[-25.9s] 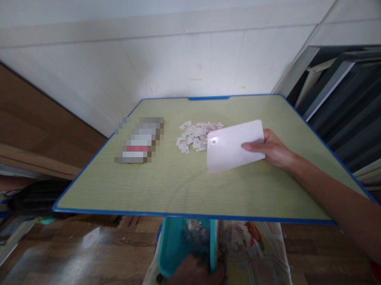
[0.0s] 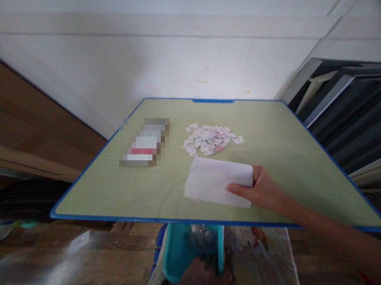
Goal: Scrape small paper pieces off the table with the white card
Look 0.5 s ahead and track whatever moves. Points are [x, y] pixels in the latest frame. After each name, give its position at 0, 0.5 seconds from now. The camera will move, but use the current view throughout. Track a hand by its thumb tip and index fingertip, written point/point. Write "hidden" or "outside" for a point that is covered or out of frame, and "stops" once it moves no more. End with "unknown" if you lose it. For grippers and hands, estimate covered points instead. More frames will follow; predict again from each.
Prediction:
white plastic card: [218, 182] [211, 198]
right hand: [230, 190]/[230, 190] [225, 205]/[235, 210]

